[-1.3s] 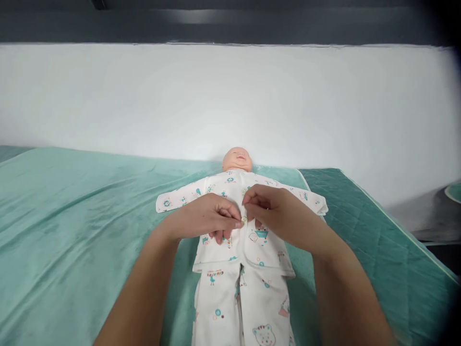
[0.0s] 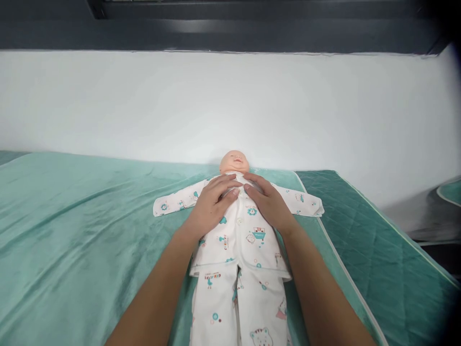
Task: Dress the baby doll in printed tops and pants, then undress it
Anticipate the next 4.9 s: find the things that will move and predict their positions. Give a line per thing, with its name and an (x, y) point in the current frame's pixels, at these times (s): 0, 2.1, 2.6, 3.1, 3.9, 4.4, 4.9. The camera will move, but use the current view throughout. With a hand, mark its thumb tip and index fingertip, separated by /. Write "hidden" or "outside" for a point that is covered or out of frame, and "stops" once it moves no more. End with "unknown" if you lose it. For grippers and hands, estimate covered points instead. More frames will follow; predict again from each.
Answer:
white printed baby top: (238, 218) (239, 220) (239, 220) (239, 220) (236, 235) (237, 256) (272, 344)
left hand: (237, 191)/(245, 185) (143, 291)/(151, 261) (143, 290)/(151, 263) (144, 290)/(149, 268) (181, 275)/(185, 270) (185, 278)/(187, 283) outside

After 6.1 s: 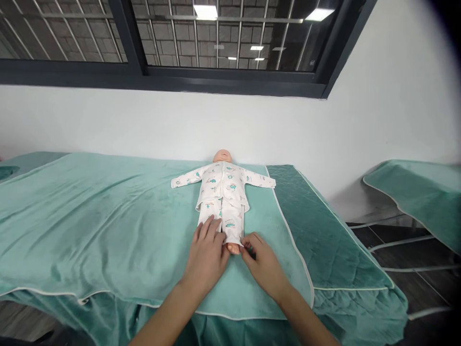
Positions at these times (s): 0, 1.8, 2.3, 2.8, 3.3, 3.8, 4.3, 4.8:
crumpled cream baby garment: hidden hidden (252, 227) (287, 212) stops

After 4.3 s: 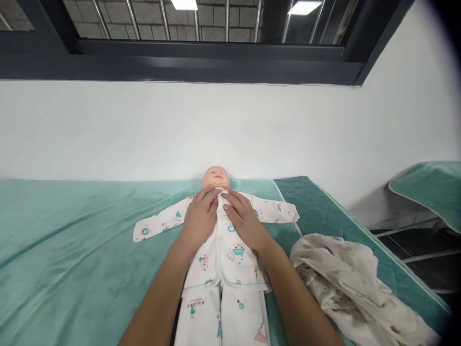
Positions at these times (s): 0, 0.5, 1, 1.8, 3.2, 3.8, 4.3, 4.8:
left hand: (215, 199)/(224, 191) (214, 202)/(220, 199) (216, 220)/(220, 208) (216, 218)/(220, 213) (217, 239)/(221, 244) (215, 236)/(218, 244) (214, 235)/(216, 243) (218, 240)/(217, 245)
right hand: (227, 206)/(222, 195) (233, 211)/(228, 206) (232, 224)/(222, 216) (226, 231)/(218, 218) (224, 243)/(223, 244) stops

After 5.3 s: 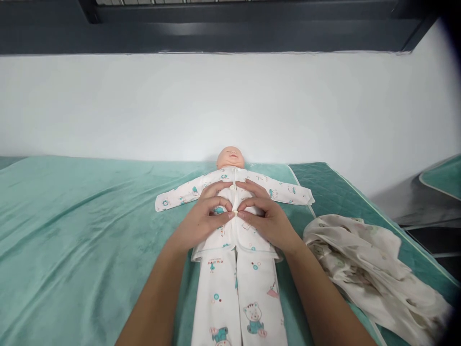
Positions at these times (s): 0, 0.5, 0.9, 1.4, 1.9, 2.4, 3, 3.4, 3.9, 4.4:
white printed baby top: (236, 208) (235, 208) (235, 207) (235, 208) (273, 192) (265, 187) (194, 202) (197, 224) (195, 222) (193, 221)
left hand: (234, 212)/(232, 216) (234, 211)/(232, 218) (233, 210)/(233, 217) (236, 213)/(235, 214) (186, 184)/(184, 187) (207, 185)/(205, 182) (185, 182)/(189, 181) (199, 188)/(206, 176) (192, 187)/(200, 178) (191, 184)/(197, 181)
right hand: (240, 213)/(239, 214) (239, 210)/(240, 212) (240, 212)/(238, 213) (239, 212)/(235, 213) (298, 185)/(299, 182) (261, 193)/(260, 182) (273, 190)/(263, 180) (262, 184)/(255, 175) (270, 177)/(266, 168) (198, 187)/(197, 188)

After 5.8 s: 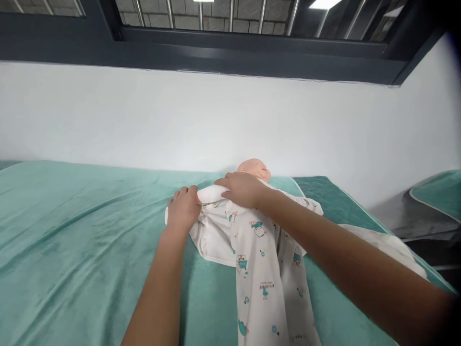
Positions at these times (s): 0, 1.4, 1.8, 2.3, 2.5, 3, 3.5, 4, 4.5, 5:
baby doll: (254, 174) (245, 175) (240, 174) (235, 175) (234, 175) (221, 172) (222, 175) (238, 188) stops
white printed baby top: (213, 231) (290, 221) (289, 221) (288, 226) (287, 226) (280, 224) (289, 226) (321, 241) stops
white printed baby pants: (267, 274) (267, 274) (267, 274) (267, 274) (267, 274) (267, 274) (267, 274) (253, 262) (252, 270) (256, 294)
left hand: (196, 201)/(198, 189) (278, 195)/(275, 196) (274, 198)/(276, 196) (279, 203)/(280, 198) (275, 199)/(276, 196) (263, 187)/(266, 185) (269, 192)/(270, 186) (246, 191)/(245, 186) (233, 201)/(228, 193) (235, 208)/(229, 208)
right hand: (223, 193)/(217, 189) (284, 192)/(281, 191) (290, 192)/(286, 192) (288, 193)/(287, 197) (292, 192)/(289, 197) (298, 193)/(293, 193) (314, 188)/(309, 183) (266, 191)/(261, 182) (253, 201)/(251, 190) (250, 210)/(254, 207)

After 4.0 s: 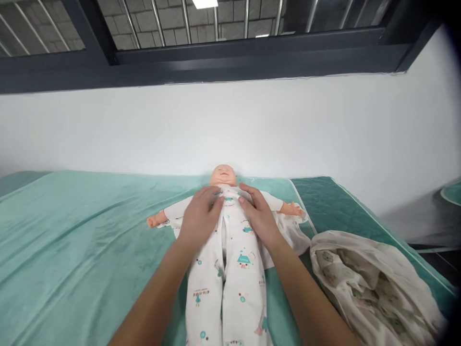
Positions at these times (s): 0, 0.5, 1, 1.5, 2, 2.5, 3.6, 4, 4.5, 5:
white printed baby pants: (227, 268) (224, 276) (223, 304) (228, 328) (231, 329) (231, 336) (233, 317) (230, 322) (230, 329) (232, 340)
left hand: (224, 197)/(226, 191) (213, 207)/(211, 199) (214, 214)/(209, 214) (216, 222)/(211, 223) (208, 243)/(209, 246) (204, 263)/(205, 259) (211, 242)/(211, 235) (209, 245)/(208, 237) (214, 251)/(207, 256) (207, 249)/(197, 270)
right hand: (245, 197)/(243, 187) (232, 207)/(233, 196) (226, 217)/(232, 213) (250, 240)/(261, 253) (251, 256)/(258, 247) (245, 252)/(248, 231) (246, 230)/(247, 205) (247, 246)/(250, 225) (238, 255)/(249, 243) (253, 249)/(262, 264)

